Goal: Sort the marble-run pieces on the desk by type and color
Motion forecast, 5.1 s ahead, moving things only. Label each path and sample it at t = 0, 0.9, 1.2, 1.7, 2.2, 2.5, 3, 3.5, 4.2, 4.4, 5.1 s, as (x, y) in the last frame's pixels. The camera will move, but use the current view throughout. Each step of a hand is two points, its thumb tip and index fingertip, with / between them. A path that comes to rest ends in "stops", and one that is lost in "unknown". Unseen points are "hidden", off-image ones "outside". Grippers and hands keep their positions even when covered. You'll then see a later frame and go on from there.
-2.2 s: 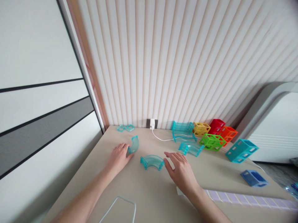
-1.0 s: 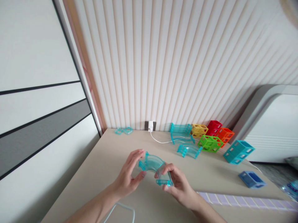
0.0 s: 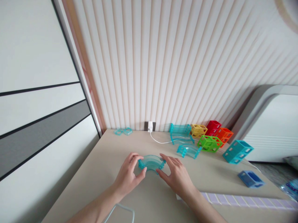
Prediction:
left hand: (143, 166)/(144, 159) (143, 168)/(144, 159) (144, 168)/(143, 158) (144, 168)/(144, 159) (142, 167)/(142, 157) (143, 166)/(142, 155) (142, 167)/(141, 154) (140, 169)/(139, 153) (140, 168)/(140, 153) (141, 168)/(140, 152) (144, 166)/(143, 151)
right hand: (159, 169)/(160, 155) (159, 169)/(159, 155) (159, 169)/(159, 155) (160, 169)/(161, 154) (159, 170)/(161, 153) (160, 169)/(161, 152) (160, 170)/(162, 152) (161, 172)/(162, 152) (161, 170)/(164, 150) (161, 170)/(164, 151) (164, 168)/(167, 149)

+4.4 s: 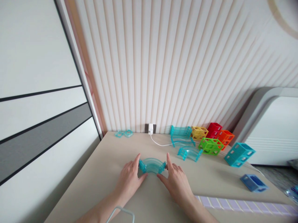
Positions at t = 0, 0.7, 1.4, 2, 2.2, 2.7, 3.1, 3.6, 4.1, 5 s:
curved teal track half: (152, 164) (156, 162) (187, 162) (194, 166) stops
curved teal track half: (152, 167) (156, 165) (187, 165) (194, 169) stops
small teal connector half: (119, 134) (119, 134) (119, 134) (119, 134) (119, 134) (119, 134) (119, 134) (120, 134) (126, 138) (142, 152)
small teal connector half: (128, 133) (128, 133) (128, 133) (128, 133) (128, 133) (128, 133) (128, 133) (129, 134) (134, 142) (148, 166)
left hand: (141, 171)/(141, 155) (145, 169)/(144, 153) (176, 169)/(172, 151) (185, 173)/(181, 154) (186, 174)/(183, 155) (176, 168)/(173, 157) (126, 140)/(127, 134) (129, 137)/(130, 135) unknown
right hand: (161, 173)/(165, 153) (165, 171)/(168, 152) (195, 171)/(198, 155) (203, 175)/(206, 159) (203, 175)/(206, 159) (211, 176)/(216, 160) (147, 197)/(141, 191) unknown

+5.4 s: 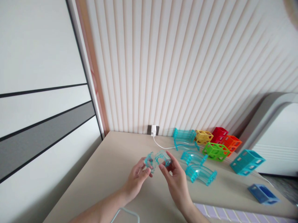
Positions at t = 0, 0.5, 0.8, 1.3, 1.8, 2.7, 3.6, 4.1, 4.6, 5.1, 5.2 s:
small teal connector half: (150, 162) (150, 161) (151, 160) (149, 161) (147, 164) (147, 171) (152, 166) (153, 165) (152, 164) (149, 163) (149, 164)
small teal connector half: (163, 160) (156, 166) (156, 166) (153, 167) (151, 168) (150, 174) (156, 168) (157, 168) (156, 166) stops
left hand: (150, 167)/(153, 169) (152, 169)/(155, 163) (152, 169)/(155, 163) (152, 170)/(156, 165) (152, 173)/(155, 162) (156, 178)/(159, 173) (153, 179)/(157, 170) (149, 164)/(149, 155) (151, 166)/(149, 158) (153, 170)/(149, 157) (154, 170)/(149, 158)
right hand: (161, 164)/(166, 152) (158, 171)/(154, 162) (157, 170)/(153, 164) (158, 172)/(153, 164) (157, 173)/(151, 166) (155, 176)/(150, 172) (154, 172)/(156, 161) (160, 168)/(157, 158) (157, 169)/(157, 157) (156, 172)/(157, 158) (154, 174)/(157, 158)

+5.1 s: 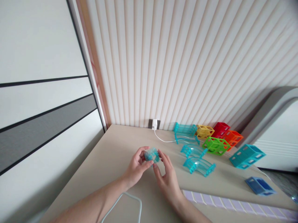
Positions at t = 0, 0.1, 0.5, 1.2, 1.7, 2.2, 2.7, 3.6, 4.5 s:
small teal connector half: (150, 155) (150, 155) (151, 160) (154, 160) (168, 135) (162, 130) (162, 131) (165, 130) hidden
small teal connector half: (155, 156) (155, 157) (155, 161) (157, 163) (169, 136) (163, 130) (163, 131) (165, 131) hidden
left hand: (153, 160)/(149, 149) (154, 160)/(149, 149) (155, 167)/(152, 154) (153, 163)/(152, 152) (147, 152)/(150, 152) (150, 156)/(153, 157) (154, 159)/(155, 160) stops
right hand: (156, 163)/(157, 150) (155, 165)/(158, 150) (153, 169)/(156, 151) (153, 168)/(158, 150) (163, 137)/(173, 128) (161, 132)/(164, 129) (161, 132)/(164, 129) (163, 133)/(165, 129) unknown

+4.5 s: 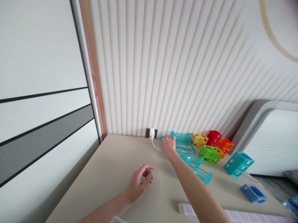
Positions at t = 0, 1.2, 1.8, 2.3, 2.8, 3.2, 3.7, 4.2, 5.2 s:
curved teal track half: (202, 175) (202, 175) (202, 175) (202, 175) (202, 175) (202, 175) (196, 174) (192, 170) (170, 164)
curved teal track half: (202, 177) (202, 177) (202, 177) (202, 177) (202, 177) (202, 177) (198, 176) (197, 173) (177, 170)
curved teal track tube: (192, 161) (192, 161) (192, 161) (192, 161) (192, 161) (192, 161) (193, 160) (190, 158) (169, 158)

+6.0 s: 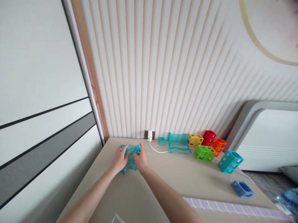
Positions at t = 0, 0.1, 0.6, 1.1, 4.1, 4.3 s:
curved teal track half: (131, 156) (130, 157) (131, 153) (125, 152) hidden hidden
long wavy teal track: (179, 143) (179, 143) (179, 143) (179, 143) (134, 161) (131, 161)
left hand: (128, 151)/(128, 145) (127, 147)/(127, 142) (125, 145)/(126, 141) (136, 147)/(137, 141) (126, 159)/(125, 153) unknown
right hand: (134, 153)/(138, 143) (134, 150)/(137, 142) (138, 149)/(137, 146) (180, 141)/(181, 137) (139, 159)/(138, 156) (137, 161)/(135, 158)

